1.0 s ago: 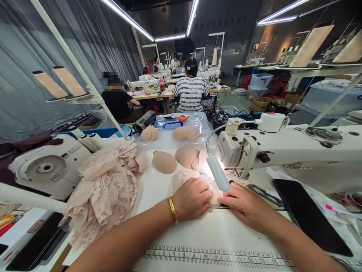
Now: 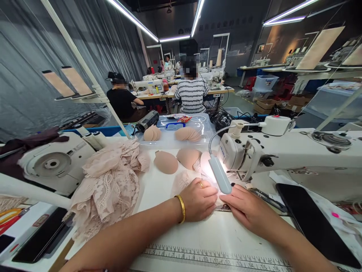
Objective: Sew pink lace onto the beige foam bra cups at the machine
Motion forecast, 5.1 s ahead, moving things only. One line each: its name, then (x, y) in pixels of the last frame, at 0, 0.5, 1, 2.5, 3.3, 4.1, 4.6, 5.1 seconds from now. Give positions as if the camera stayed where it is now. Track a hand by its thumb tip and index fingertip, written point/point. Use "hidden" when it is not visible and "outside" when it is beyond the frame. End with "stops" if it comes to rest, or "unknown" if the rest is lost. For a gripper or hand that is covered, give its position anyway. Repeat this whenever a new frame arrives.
beige foam bra cup: (215, 195) (218, 195) (219, 195) (204, 236) (211, 235) (221, 203) (224, 201) (222, 198)
pink lace piece: (195, 184) (202, 181) (204, 183) (183, 217) (191, 204) (226, 228) (226, 221) (224, 211)
left hand: (217, 205)/(214, 202) (217, 194)/(211, 193) (217, 191)/(210, 190) (184, 217)/(186, 207) (201, 227)/(205, 208) (205, 219)/(208, 222) (208, 214)/(209, 214) (204, 204)/(209, 207)
right hand: (231, 202)/(220, 203) (230, 194)/(226, 199) (231, 194)/(231, 201) (222, 263)/(227, 222) (227, 259)/(234, 213) (231, 196)/(224, 202) (235, 193)/(225, 197) (237, 194)/(225, 194)

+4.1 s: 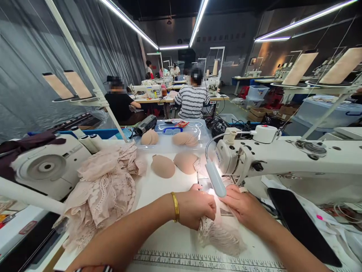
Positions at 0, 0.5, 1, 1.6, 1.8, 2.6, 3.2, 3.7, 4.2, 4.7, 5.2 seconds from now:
beige foam bra cup: (217, 207) (219, 205) (218, 202) (216, 202) (217, 202) (217, 206) (216, 204) (218, 202) (219, 200) (215, 197) (218, 205)
pink lace piece: (221, 233) (221, 225) (219, 215) (215, 214) (215, 213) (217, 226) (217, 218) (219, 211) (221, 206) (215, 193) (213, 189)
left hand: (201, 223)/(205, 226) (204, 218)/(205, 218) (200, 209)/(205, 211) (203, 203)/(208, 207) (205, 203)/(211, 207) (201, 203)/(203, 211) (197, 194)/(200, 202) (208, 194)/(205, 201) (211, 195)/(210, 200) (215, 214)/(216, 202) (207, 206)/(208, 205)
right hand: (226, 201)/(219, 206) (230, 197)/(221, 201) (232, 198)/(220, 199) (220, 221)/(217, 222) (224, 225)/(222, 228) (225, 220)/(222, 225) (225, 214)/(221, 216) (228, 202)/(225, 204) (229, 196)/(226, 191) (222, 208)/(217, 192) (234, 198)/(221, 197)

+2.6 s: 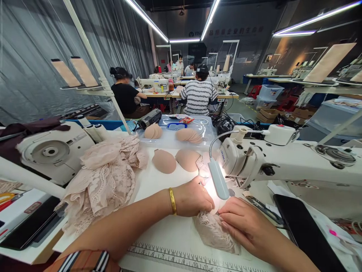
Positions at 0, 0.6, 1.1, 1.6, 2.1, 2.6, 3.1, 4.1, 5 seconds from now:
beige foam bra cup: (217, 207) (215, 205) (218, 203) (219, 201) (216, 198) (218, 206) (218, 203) (219, 200) (214, 191)
pink lace piece: (215, 228) (216, 220) (218, 212) (220, 207) (215, 193) (214, 189) (214, 187) (212, 184) (209, 180)
left hand: (200, 202)/(201, 211) (197, 192)/(198, 201) (208, 194)/(205, 200) (211, 195)/(210, 201) (214, 215)/(215, 203) (206, 206)/(207, 205) (201, 193)/(206, 199) (209, 194)/(210, 195) (216, 214)/(210, 213)
right hand: (224, 223)/(220, 228) (224, 216)/(220, 218) (229, 205)/(226, 206) (231, 198)/(227, 192) (222, 210)/(217, 193) (235, 200)/(222, 198) unknown

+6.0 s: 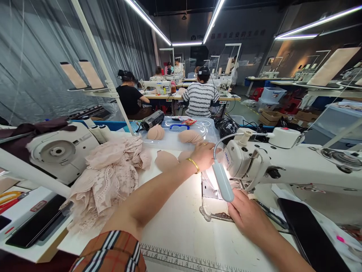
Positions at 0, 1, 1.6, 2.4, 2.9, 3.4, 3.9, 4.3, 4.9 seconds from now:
beige foam bra cup: (215, 175) (209, 183) (205, 185) (199, 184) hidden hidden hidden hidden hidden
pink lace piece: (214, 171) (194, 176) (187, 182) (190, 189) hidden hidden hidden hidden hidden
pink lace piece: hidden hidden hidden hidden hidden (157, 196) (212, 215) (198, 227) (188, 220)
black thread snips: (274, 216) (274, 216) (274, 216) (274, 216) (274, 216) (274, 216) (274, 216) (242, 216) (257, 227)
left hand: (213, 159)/(217, 157) (204, 202)/(205, 205) (215, 198)/(214, 201) (185, 215)/(187, 212) (115, 247)/(122, 239) (157, 222)/(154, 222) outside outside/(209, 238) (155, 194)/(157, 174)
right hand: (230, 201)/(228, 207) (231, 200)/(233, 209) (232, 202)/(232, 209) (212, 207)/(201, 197) unknown

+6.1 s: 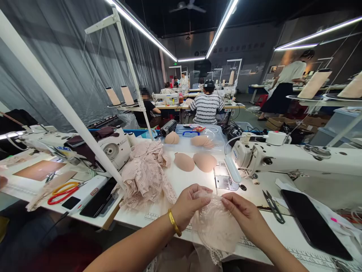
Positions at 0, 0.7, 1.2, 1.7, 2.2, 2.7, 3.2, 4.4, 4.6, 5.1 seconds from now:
beige foam bra cup: (184, 162) (185, 159) (210, 184) (213, 200) (204, 189) (221, 193) (226, 192) (228, 191) (228, 192) (222, 188)
pink lace piece: (216, 227) (213, 209) (213, 209) (206, 213) (191, 174) (203, 185) (206, 185) (222, 186) (222, 187) (214, 185)
left hand: (215, 200)/(205, 198) (190, 162)/(191, 162) (210, 182)/(202, 172) (221, 213)/(223, 190) (206, 196)/(202, 190) (218, 193)/(214, 195) (223, 193)/(219, 194) (225, 189)/(225, 187) (226, 188)/(225, 185) (215, 187)/(222, 184)
right hand: (222, 200)/(220, 206) (222, 186)/(223, 194) (230, 183)/(223, 192) (221, 198)/(218, 201) (227, 192)/(218, 191) (239, 194)/(226, 192) (241, 196)/(230, 197) (240, 190)/(240, 197) (240, 189)/(236, 192) (232, 189)/(231, 193)

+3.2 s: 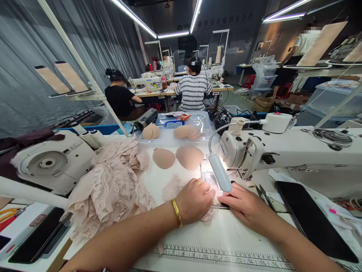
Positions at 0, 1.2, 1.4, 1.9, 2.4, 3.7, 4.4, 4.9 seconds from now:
beige foam bra cup: (214, 196) (217, 194) (216, 194) (209, 194) (198, 245) (221, 244) (221, 207) (222, 200)
pink lace piece: (188, 193) (208, 192) (209, 192) (198, 194) (192, 233) (215, 246) (225, 239) (226, 229)
left hand: (210, 199)/(206, 201) (213, 191)/(213, 188) (214, 189)/(213, 185) (200, 192)/(209, 187) (193, 226)/(197, 216) (213, 222)/(214, 208) (208, 223)/(210, 223) (209, 215)/(210, 215)
right hand: (231, 200)/(218, 203) (230, 192)/(230, 200) (230, 191)/(225, 195) (220, 196)/(219, 200) (212, 247)/(218, 212) (228, 241)/(233, 201) (228, 195)/(221, 201) (233, 191)/(222, 193)

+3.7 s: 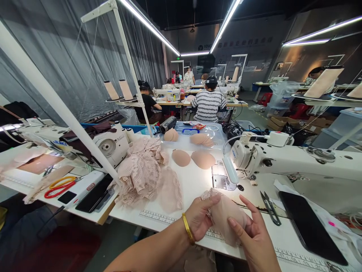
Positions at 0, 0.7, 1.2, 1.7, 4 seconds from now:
beige foam bra cup: (227, 215) (228, 198) (229, 195) (229, 194) (230, 189)
pink lace piece: (223, 212) (230, 221) (231, 216) (230, 214) (230, 194)
left hand: (223, 196)/(224, 195) (216, 210)/(218, 210) (218, 204)/(219, 204) (218, 201)/(219, 202) (222, 189)/(222, 188)
right hand: (233, 214)/(239, 195) (235, 191)/(228, 195) (240, 190)/(230, 190) (241, 190)/(229, 189) unknown

